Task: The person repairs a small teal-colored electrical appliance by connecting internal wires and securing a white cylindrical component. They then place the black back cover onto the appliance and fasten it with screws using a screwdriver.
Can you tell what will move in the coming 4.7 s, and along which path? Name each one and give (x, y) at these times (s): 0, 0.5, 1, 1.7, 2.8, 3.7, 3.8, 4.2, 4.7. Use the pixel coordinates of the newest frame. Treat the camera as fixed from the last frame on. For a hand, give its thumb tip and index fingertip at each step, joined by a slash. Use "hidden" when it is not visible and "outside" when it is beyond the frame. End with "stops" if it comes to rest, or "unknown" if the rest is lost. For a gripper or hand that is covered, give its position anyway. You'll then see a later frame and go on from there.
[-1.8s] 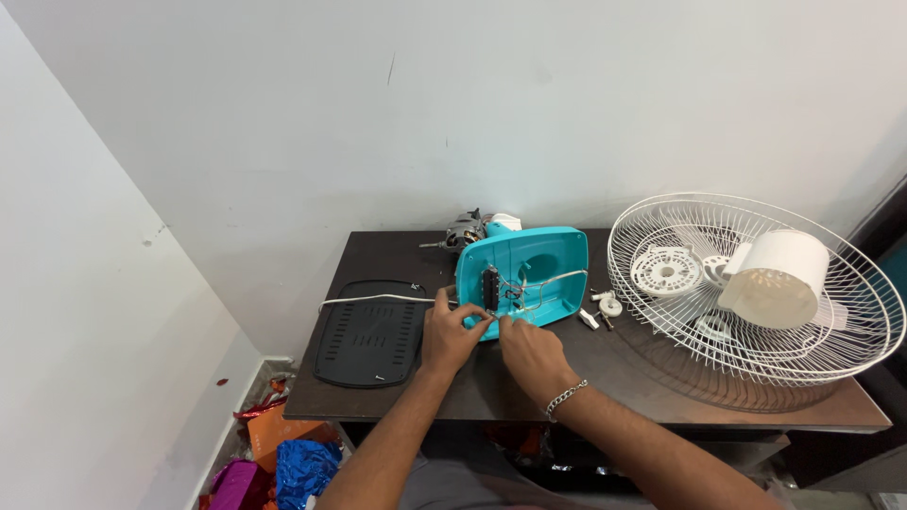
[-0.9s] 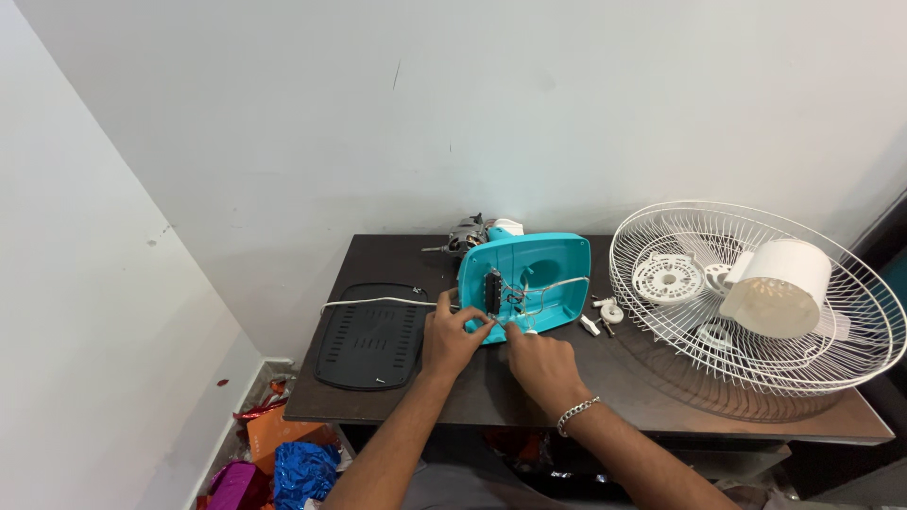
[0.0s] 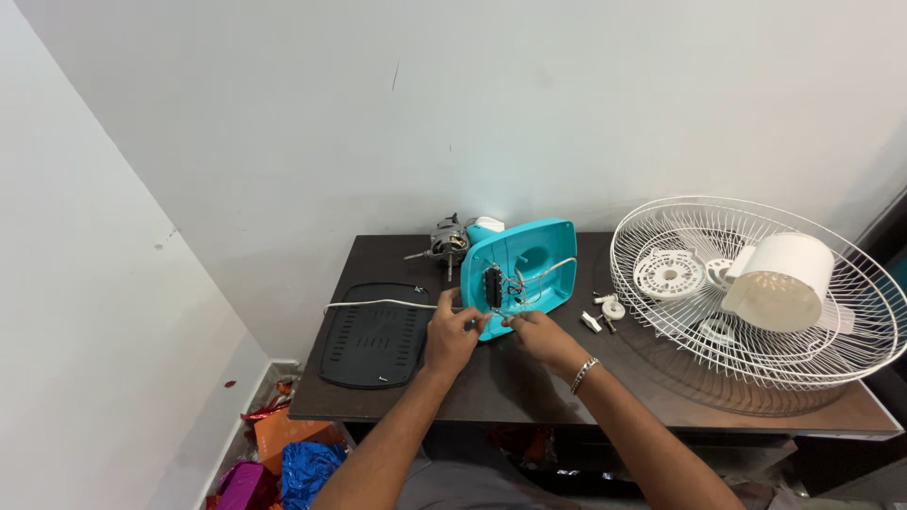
small screwdriver: (502, 315) (503, 316) (504, 315) (505, 313) (494, 310) (536, 301) (540, 301) (555, 302) (537, 325)
left hand: (490, 318)/(480, 320) (488, 318)/(480, 320) (487, 324)/(485, 323) (479, 320)/(479, 319) (472, 322)/(474, 320) (377, 381)/(375, 372) (378, 381)/(377, 373) (396, 358)/(390, 355) (505, 323)/(502, 317)
right hand: (508, 316)/(500, 325) (523, 331)/(519, 320) (507, 318)/(503, 323) (517, 332)/(519, 327) (498, 310)/(498, 326) (523, 308)/(529, 316) (528, 307)/(531, 314) (547, 305)/(541, 316) (514, 331)/(502, 324)

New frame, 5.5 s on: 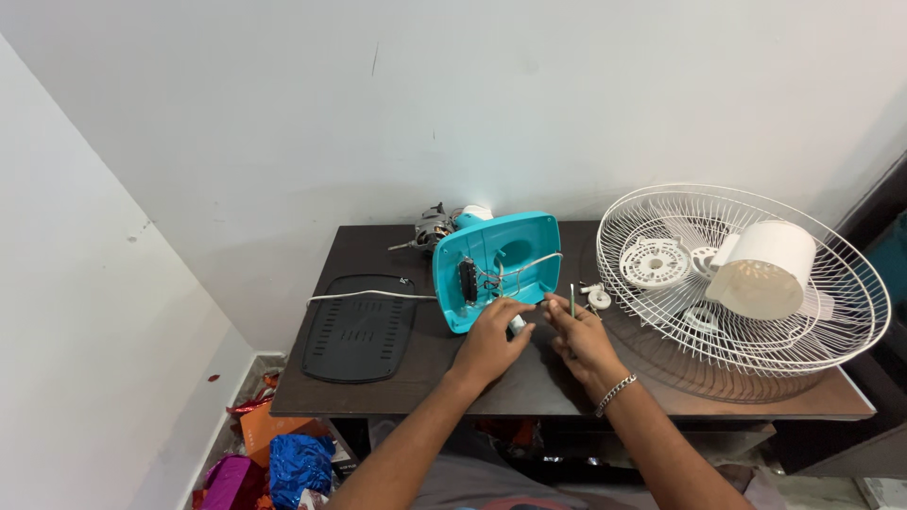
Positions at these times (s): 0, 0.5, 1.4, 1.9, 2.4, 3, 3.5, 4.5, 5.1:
small screwdriver: (572, 302) (588, 308) (572, 248) (565, 271) (558, 263) (573, 282) (538, 315) (561, 303) (535, 316)
white cylindrical capacitor: (517, 326) (523, 331) (483, 307) (480, 322) (484, 333) (482, 333) (485, 330) (493, 322) (510, 286)
left hand: (533, 332)/(534, 309) (532, 343)/(526, 314) (509, 311)/(486, 280) (500, 328)/(486, 303) (494, 342)/(490, 313) (491, 342)/(490, 314) (502, 336)/(486, 312) (508, 336)/(494, 309) (508, 297)/(507, 271)
right hand: (556, 306)/(547, 300) (573, 298)/(562, 305) (547, 255)/(550, 256) (542, 277)/(548, 273) (544, 268)/(550, 261) (555, 283)/(557, 277) (528, 322)/(528, 309) (549, 299)/(551, 286) (529, 322)/(528, 310)

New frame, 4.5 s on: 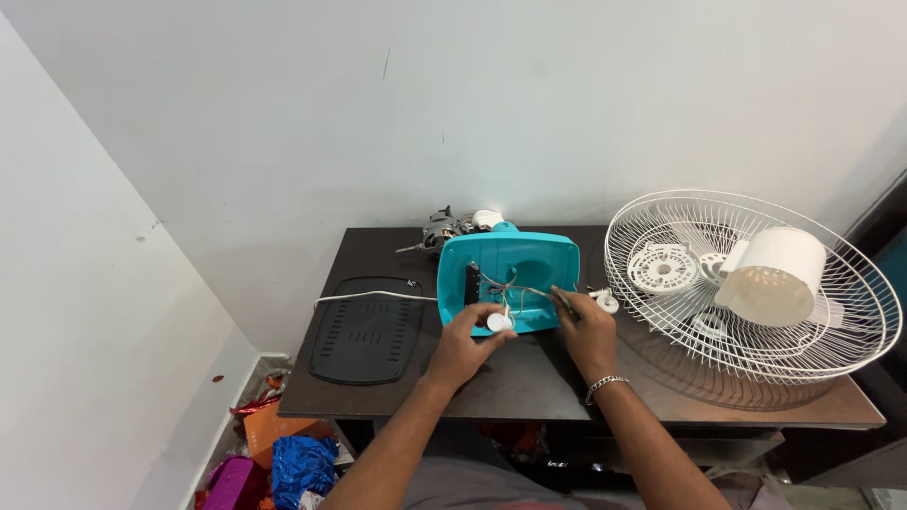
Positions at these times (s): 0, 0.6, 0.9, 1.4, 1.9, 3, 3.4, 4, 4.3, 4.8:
small screwdriver: (565, 305) (539, 317) (562, 308) (584, 306) (549, 321) (493, 336) (504, 338) stops
white cylindrical capacitor: (499, 322) (513, 286) (506, 288) (506, 282) hidden (478, 340) (489, 339) stops
left hand: (512, 336)/(499, 309) (513, 297)/(512, 271) (507, 300)/(503, 271) (510, 295)/(500, 264) (504, 348)/(511, 320) (398, 290)/(386, 271) (398, 285)/(391, 268) (386, 281)/(406, 279) (387, 280)/(404, 279) (411, 285)/(410, 282)
right hand: (553, 301)/(556, 287) (532, 323)/(532, 311) (547, 305)/(540, 292) (570, 295)/(558, 288) (525, 324)/(520, 319) (474, 342)/(474, 337) (487, 343)/(489, 337) stops

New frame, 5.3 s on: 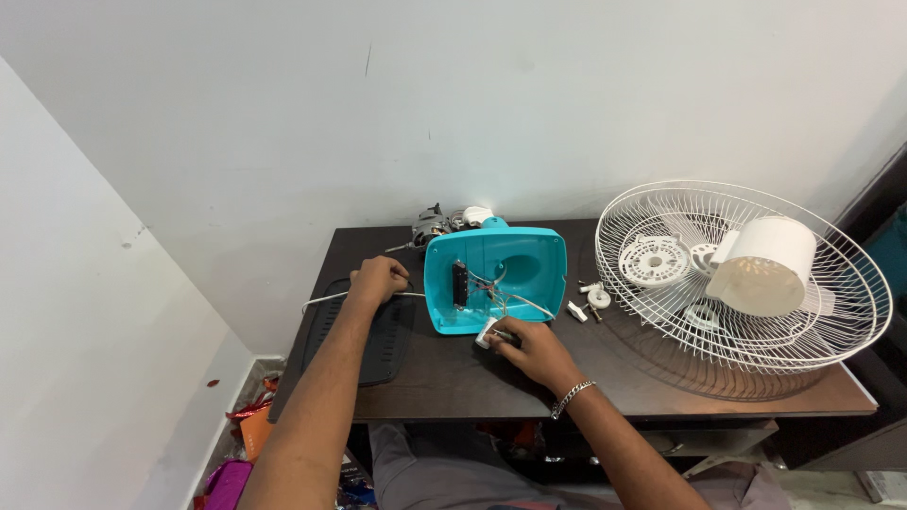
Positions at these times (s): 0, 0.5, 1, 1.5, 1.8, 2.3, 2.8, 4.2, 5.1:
small screwdriver: (505, 336) (510, 335) (524, 326) (526, 323) (525, 317) (540, 305) (538, 307) (539, 305) (544, 282)
white cylindrical capacitor: (486, 334) (488, 335) (490, 336) (490, 336) (491, 331) (505, 329) (516, 295) (502, 283) (498, 281)
small metal screw: hidden (402, 263) (494, 301) (502, 311) hidden hidden hidden hidden hidden
left hand: (402, 284)/(406, 278) (407, 268)/(400, 259) (492, 302)/(477, 303) (504, 315)/(493, 298) (500, 330)/(488, 316) (502, 343)/(496, 326) (509, 293)/(504, 286) (500, 292)/(496, 274) (492, 294)/(489, 270)
right hand: (489, 342)/(490, 335) (493, 339)/(495, 334) (505, 324)/(501, 305) (509, 320)/(509, 308) (512, 315)/(511, 304) (525, 301)/(527, 291) (522, 305)/(526, 297) (515, 302)/(516, 293) (516, 281)/(515, 279)

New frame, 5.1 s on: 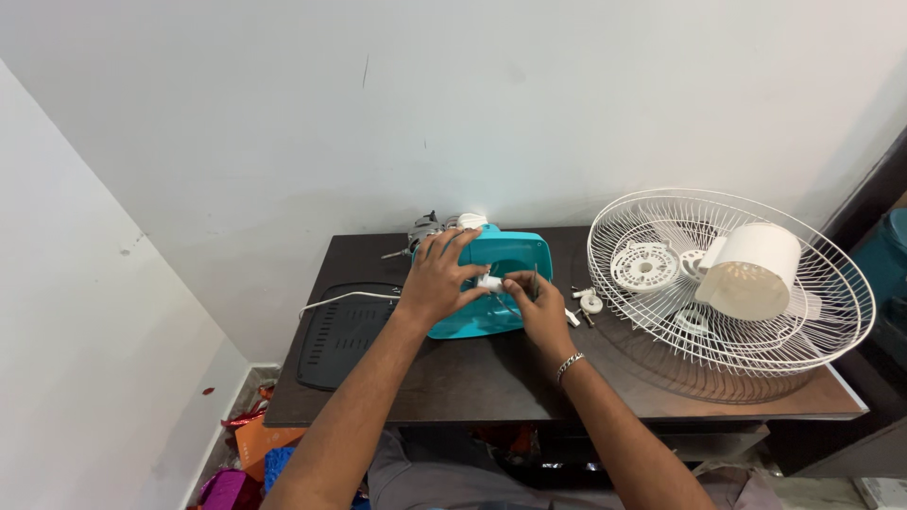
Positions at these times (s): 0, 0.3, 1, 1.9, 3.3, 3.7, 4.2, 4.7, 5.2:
small screwdriver: (536, 285) (525, 274) (518, 271) (511, 266) (526, 264) (532, 264) (520, 284) (524, 298) (513, 289)
right hand: (509, 284)/(508, 281) (497, 279)/(496, 276) (492, 277)/(493, 279) (489, 272)/(493, 275) (495, 272)/(506, 270) (494, 276)/(510, 271) (519, 314)/(513, 283) (514, 300)/(520, 291) (506, 292)/(511, 284)

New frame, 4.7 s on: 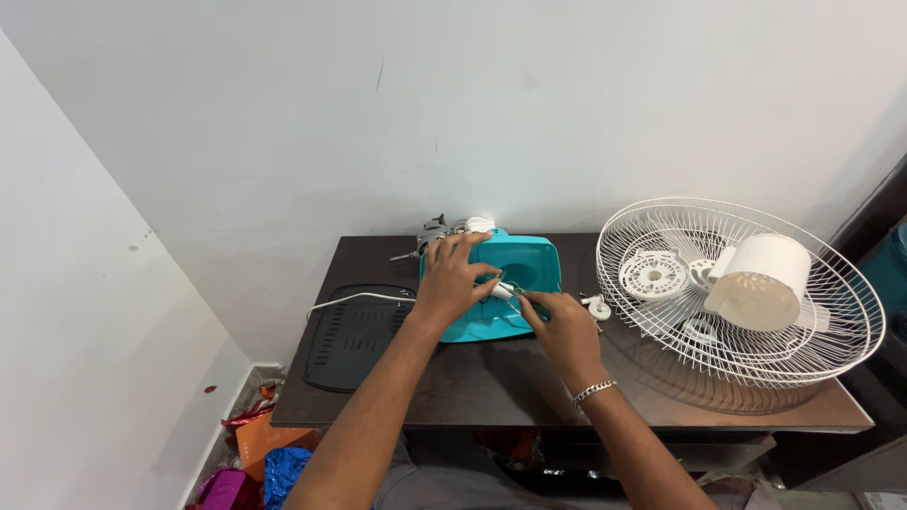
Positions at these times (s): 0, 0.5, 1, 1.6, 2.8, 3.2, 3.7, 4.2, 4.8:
small screwdriver: (531, 302) (520, 293) (516, 291) (508, 281) (513, 290) stops
right hand: (522, 304)/(528, 295) (514, 295)/(519, 288) (514, 295)/(520, 293) (505, 286)/(514, 283) (526, 308)/(507, 293) (517, 316)/(500, 305) (516, 323)/(498, 305) (512, 312)/(503, 298) (517, 313)/(507, 303)

